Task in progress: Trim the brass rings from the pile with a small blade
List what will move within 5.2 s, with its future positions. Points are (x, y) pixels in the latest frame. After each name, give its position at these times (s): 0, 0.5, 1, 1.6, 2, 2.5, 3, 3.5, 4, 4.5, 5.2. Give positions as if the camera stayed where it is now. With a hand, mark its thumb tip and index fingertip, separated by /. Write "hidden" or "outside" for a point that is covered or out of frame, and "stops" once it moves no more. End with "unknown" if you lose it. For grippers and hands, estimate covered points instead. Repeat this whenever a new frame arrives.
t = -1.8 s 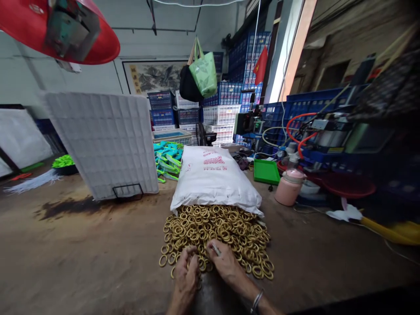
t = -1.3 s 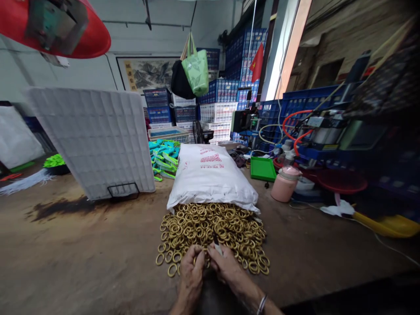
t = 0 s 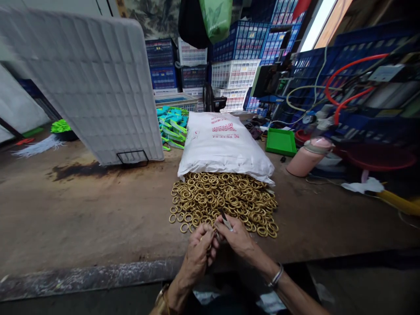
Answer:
small blade with white handle: (226, 221) (219, 231) (218, 225) (196, 206) (202, 206) (225, 213) (220, 221) (222, 219) (217, 230) (216, 224) (217, 221)
handful of brass rings: hidden hidden hidden (192, 250) (192, 245) (203, 245) hidden hidden hidden (199, 258) (195, 248)
left hand: (212, 228)/(214, 238) (212, 227)/(211, 235) (212, 233)/(211, 243) (196, 232)/(199, 227) (194, 226)/(195, 231) (206, 222)/(207, 221) (210, 230)/(212, 234) (211, 227)/(211, 235) (211, 228)/(208, 237) (201, 234)/(206, 241) (200, 227)/(198, 233)
right hand: (215, 222)/(219, 231) (228, 239)/(219, 237) (227, 235)/(221, 233) (206, 209)/(198, 201) (211, 209)/(204, 205) (212, 220)/(213, 221) (211, 221)/(217, 229) (214, 219)/(216, 230) (224, 238)/(216, 236) (224, 231)/(215, 224) (217, 224)/(213, 222)

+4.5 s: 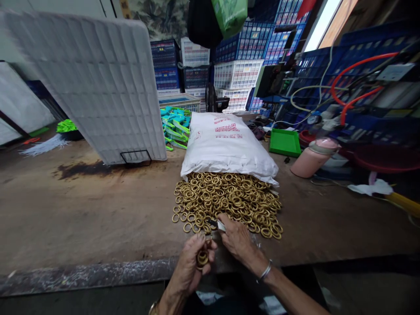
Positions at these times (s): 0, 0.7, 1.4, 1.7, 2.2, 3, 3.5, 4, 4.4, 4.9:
small blade with white handle: (219, 224) (220, 221) (227, 220) (226, 221) (226, 225) (218, 239) (219, 231) (206, 219) (208, 218) (226, 239)
handful of brass rings: (202, 258) (199, 248) hidden hidden hidden hidden (214, 296) (199, 291) (200, 278) hidden
brass ring: hidden hidden (215, 229) (215, 229) (216, 234) (212, 242) (221, 262) hidden hidden hidden
left hand: (205, 234)/(209, 241) (203, 227)/(201, 233) (213, 226)/(213, 234) (216, 229)/(217, 236) (214, 233)/(214, 241) (215, 238)/(211, 246) (218, 263)/(219, 275) (206, 266)/(209, 261) (206, 250)/(204, 259) (224, 234)/(222, 243)
right hand: (227, 231)/(218, 224) (220, 224)/(216, 222) (217, 221)/(220, 232) (217, 221)/(221, 234) (219, 224)/(220, 234) (229, 250)/(216, 240) (229, 240)/(222, 235) (216, 222)/(212, 219) (216, 223)/(212, 220) (226, 237)/(223, 236)

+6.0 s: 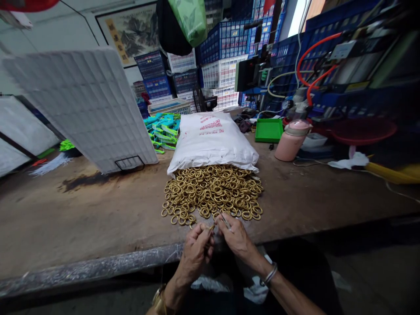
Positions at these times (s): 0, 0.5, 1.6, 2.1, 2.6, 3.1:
small blade with white handle: (224, 220) (217, 233) (248, 215) (235, 222) (227, 221) (226, 221)
brass ring: hidden hidden hidden (225, 221) (215, 226) (214, 226)
left hand: (210, 227)/(210, 236) (209, 228)/(208, 238) (225, 252)/(225, 258) (220, 236)/(220, 231) (214, 226)/(215, 233) (211, 225)/(215, 234)
right hand: (218, 219)/(217, 228) (227, 243)/(216, 236) (252, 218)/(251, 215) (228, 221)/(224, 220) (218, 221)/(221, 235) (218, 220)/(218, 230)

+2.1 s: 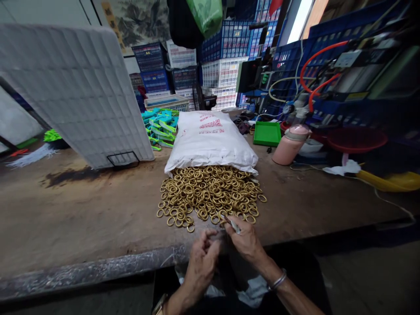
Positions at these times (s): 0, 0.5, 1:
small blade with white handle: (234, 225) (226, 224) (225, 224)
brass ring: (223, 224) (214, 229) (213, 229)
left hand: (220, 240)/(219, 234) (213, 230)/(214, 236) (210, 228)/(214, 238)
right hand: (227, 224)/(223, 223) (217, 224)/(220, 238) (217, 223)/(217, 233)

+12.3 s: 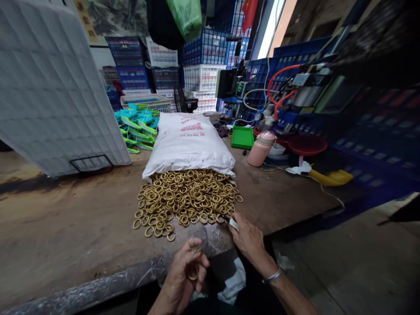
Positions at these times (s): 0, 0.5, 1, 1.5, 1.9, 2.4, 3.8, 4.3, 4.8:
small blade with white handle: (231, 222) (226, 229) (211, 229) (206, 233) (207, 238) (198, 245) (205, 218) (198, 223) (200, 221)
brass ring: hidden (220, 220) (199, 248) (193, 242) (193, 241) (189, 245) hidden hidden hidden
brass ring: hidden hidden hidden hidden hidden hidden (193, 220) (187, 229) (188, 230)
left hand: (199, 248)/(202, 244) (199, 242)/(199, 246) (195, 250)/(202, 249) (195, 242)/(195, 255) (190, 240)/(191, 250) (189, 240)/(188, 251) (183, 228)/(184, 230) (187, 228)/(187, 236) (185, 228)/(187, 237)
right hand: (233, 224)/(231, 219) (221, 229)/(220, 231) (198, 240)/(199, 241) (195, 237)/(198, 247) (200, 237)/(198, 245) (206, 251)/(196, 247) (195, 215)/(195, 222) (189, 222)/(194, 232) (191, 221)/(191, 230)

